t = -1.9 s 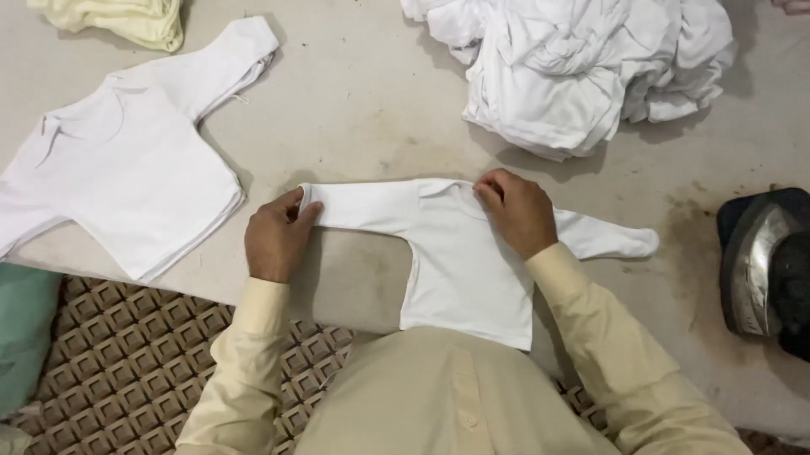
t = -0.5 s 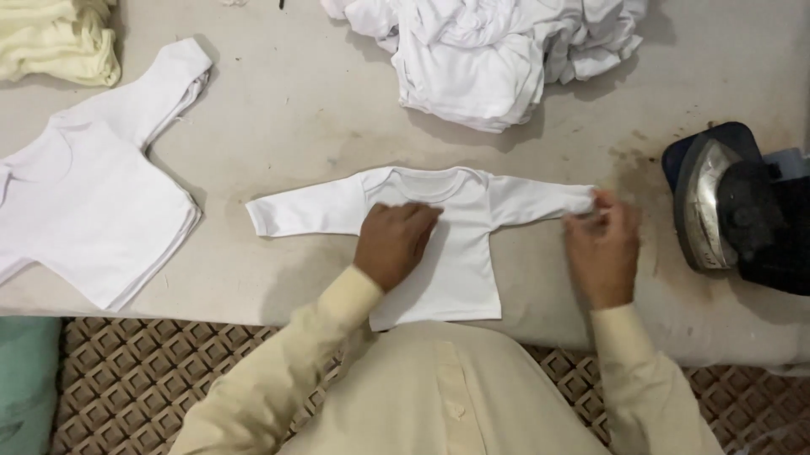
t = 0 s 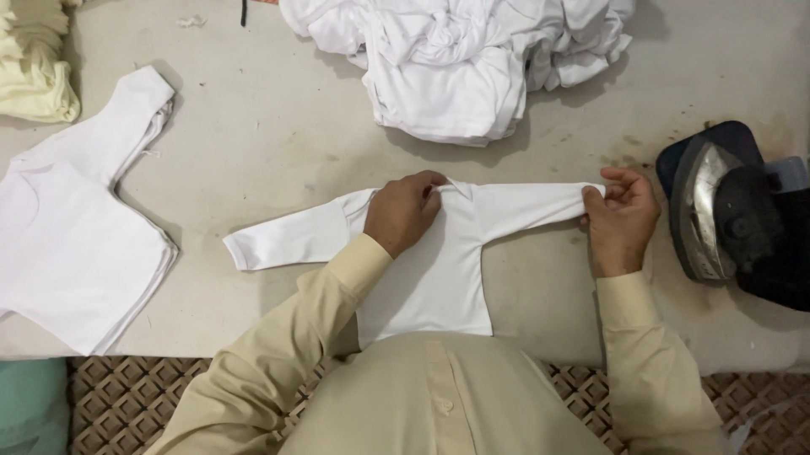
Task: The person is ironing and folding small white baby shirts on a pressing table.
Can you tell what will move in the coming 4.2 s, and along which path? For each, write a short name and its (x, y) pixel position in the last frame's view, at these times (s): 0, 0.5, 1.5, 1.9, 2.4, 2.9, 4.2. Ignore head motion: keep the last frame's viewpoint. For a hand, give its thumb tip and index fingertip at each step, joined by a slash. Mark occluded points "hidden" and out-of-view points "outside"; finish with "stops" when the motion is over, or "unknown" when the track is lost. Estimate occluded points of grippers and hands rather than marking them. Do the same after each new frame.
white long-sleeved baby shirt: (428, 259) (424, 254) (421, 251) (423, 252) (415, 254) (415, 254) (411, 269)
black and silver steam iron: (732, 217) (732, 217) (732, 217) (732, 217) (732, 220) (511, 221) (388, 215)
left hand: (431, 194)/(442, 185) (437, 183)/(436, 197) (492, 233)/(474, 179) (495, 234)/(474, 181) (492, 234)/(473, 178) (489, 309)/(481, 279) (230, 266)/(222, 243)
right hand: (589, 188)/(602, 175) (581, 207)/(579, 186) (582, 213)/(583, 188) (546, 213)/(583, 180) (749, 184)/(787, 175) (493, 222)/(495, 188) (366, 227)/(361, 196)

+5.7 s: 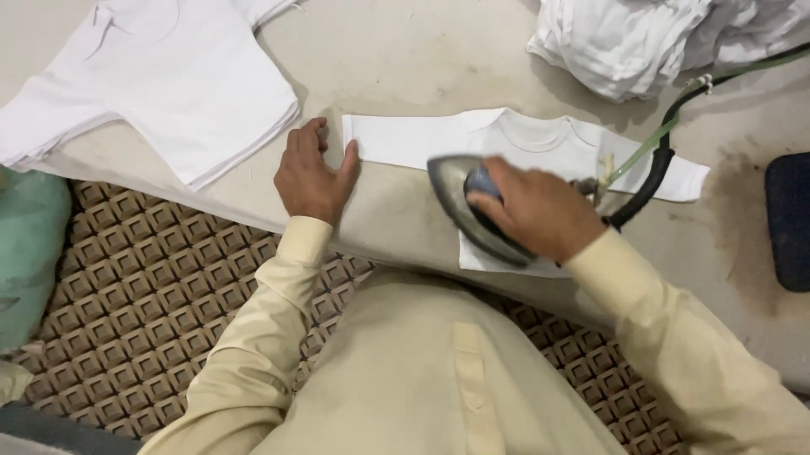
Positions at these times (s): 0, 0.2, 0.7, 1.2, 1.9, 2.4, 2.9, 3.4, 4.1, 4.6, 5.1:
white long-sleeved baby shirt: (529, 171) (529, 171) (529, 171) (529, 171) (529, 171) (529, 171) (478, 178) (171, 59) (186, 77) stops
black and silver steam iron: (496, 209) (508, 255) (512, 233) (608, 251) (616, 219) (799, 239) outside stops
left hand: (351, 142)/(322, 125) (351, 142)/(321, 124) (350, 142)/(321, 124) (355, 143)/(324, 122) (521, 246)/(511, 185) (518, 236)/(508, 183) (286, 99)/(275, 94) outside (321, 118)/(291, 83) (414, 196)/(409, 170) (431, 191)/(430, 174)
right hand: (470, 203)/(480, 172) (494, 268)/(497, 236) (492, 221)/(507, 193) (616, 218)/(645, 207) (602, 180)/(629, 180) outside (594, 162)/(596, 133) outside (400, 163)/(395, 133) outside outside

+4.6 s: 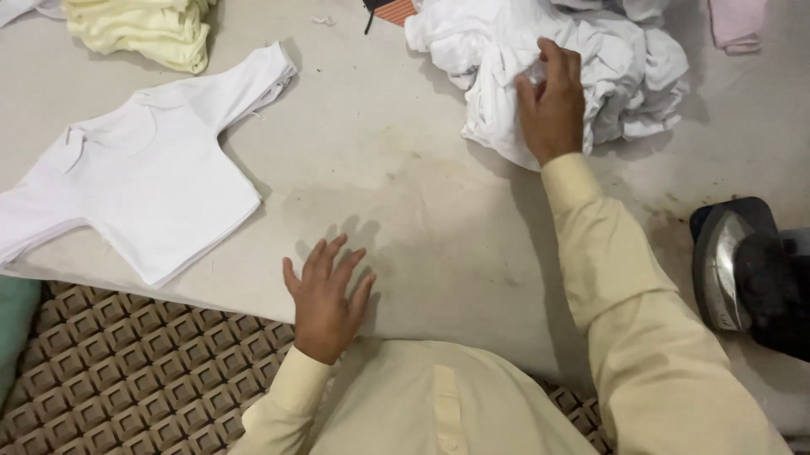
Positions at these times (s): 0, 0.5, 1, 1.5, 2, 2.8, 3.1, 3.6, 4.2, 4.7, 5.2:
white long-sleeved baby shirt: (525, 88) (548, 77) (546, 81) (448, 269) (433, 291) (495, 239) (517, 258) (482, 266) (475, 269) (464, 273) (463, 269)
left hand: (369, 277)/(362, 254) (384, 271)/(383, 255) (396, 262)/(399, 243) (415, 288)/(426, 259) (380, 336)/(390, 314) (389, 262)/(422, 235) (417, 255)/(440, 219) (420, 328)/(427, 311) (362, 181)/(354, 187) (346, 209)/(335, 215) (343, 235)/(311, 211)
right hand: (523, 76)/(539, 41) (770, 42)/outside (577, 136)/(579, 136) (478, 301)/(477, 278) (485, 340)/(470, 329) (628, 285)/(606, 290) (645, 276)/(621, 247) (537, 348)/(527, 328) (629, 218)/(633, 199) (450, 207)/(446, 189) (449, 224)/(438, 210)

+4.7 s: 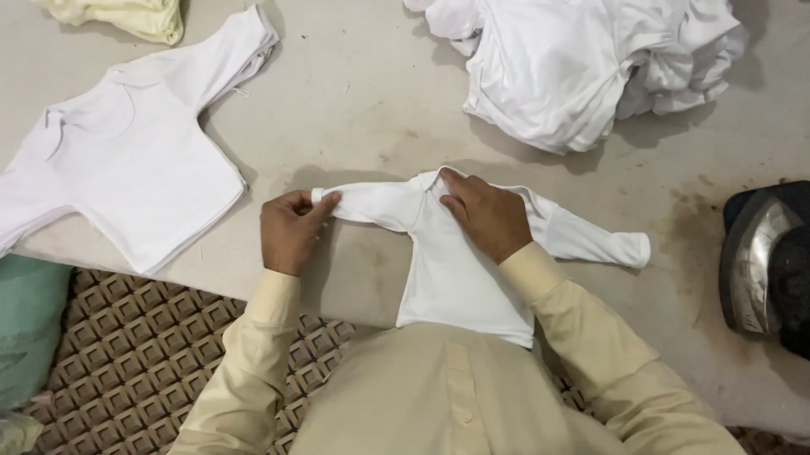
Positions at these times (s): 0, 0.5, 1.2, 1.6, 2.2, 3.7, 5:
white long-sleeved baby shirt: (462, 265) (460, 263) (471, 266) (472, 263) stops
black and silver steam iron: (772, 268) (772, 268) (772, 268) (772, 268) (772, 268) (772, 268) (756, 271)
left hand: (336, 196)/(326, 203) (331, 227)/(299, 200) (461, 251)/(440, 195) (471, 298)/(469, 271) (513, 209)/(512, 199) (508, 187)/(504, 181) (556, 251)/(550, 192)
right hand: (447, 196)/(445, 174) (445, 216)/(434, 199) (410, 344)/(411, 332) (564, 303)/(584, 282) (642, 223)/(665, 213) (643, 241)/(641, 217) (762, 260)/(789, 235)

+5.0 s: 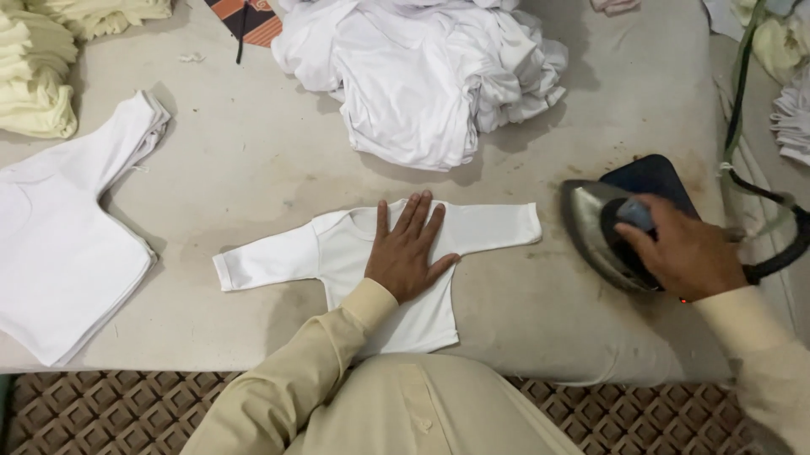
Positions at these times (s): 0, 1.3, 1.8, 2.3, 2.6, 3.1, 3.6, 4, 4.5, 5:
black and silver steam iron: (630, 238) (378, 235) (281, 256) (298, 291) (359, 283) (358, 324) (451, 281) (541, 249) (483, 244) (515, 290)
left hand: (457, 255)/(441, 204) (238, 269)/(233, 260) (194, 284)/(188, 266) (177, 285)/(159, 281) (218, 282)/(175, 271) (220, 280)/(180, 271) (271, 285)/(244, 269) (410, 329)/(386, 272) (446, 347)/(441, 289) (427, 337)/(414, 283)
right hand: (623, 227)/(641, 201) (345, 234)/(343, 204) (238, 273)/(229, 244) (241, 298)/(250, 267) (324, 264)/(348, 233) (317, 333)/(319, 295) (438, 256)/(465, 233) (535, 203)/(564, 194) (470, 229)/(477, 198) (510, 256)/(513, 252)

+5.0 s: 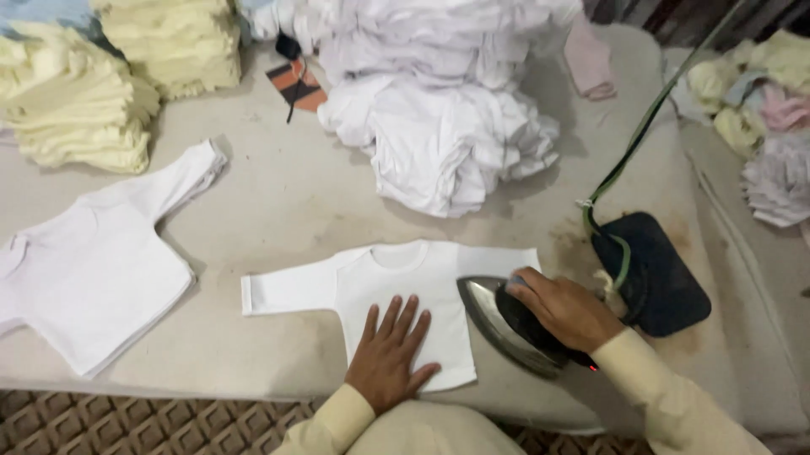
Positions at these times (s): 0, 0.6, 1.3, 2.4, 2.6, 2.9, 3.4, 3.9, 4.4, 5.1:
white long-sleeved baby shirt: (405, 313) (405, 313) (218, 345) (87, 291) stops
white long-sleeved baby shirt: hidden hidden hidden (409, 151) (421, 148) (422, 160) (416, 339) (395, 406) (437, 344) (414, 241)
black and silver steam iron: (521, 322) (646, 269) hidden (650, 277) stops
left hand: (438, 365)/(428, 312) (309, 284)/(284, 269) outside (243, 321)/(229, 294) (348, 330)/(346, 309) (372, 310)/(372, 294) (360, 318)/(375, 301) (349, 433)/(336, 427) (279, 325)/(279, 285) (344, 309)/(354, 297)
right hand: (516, 286)/(519, 285) (613, 232)/(649, 215) (382, 243)/(382, 236) (389, 248)/(388, 243) (427, 214)/(427, 196) (453, 196)/(453, 195) (455, 315)/(443, 307) (480, 392)/(446, 364) (549, 337)/(562, 261) (503, 303)/(494, 291)

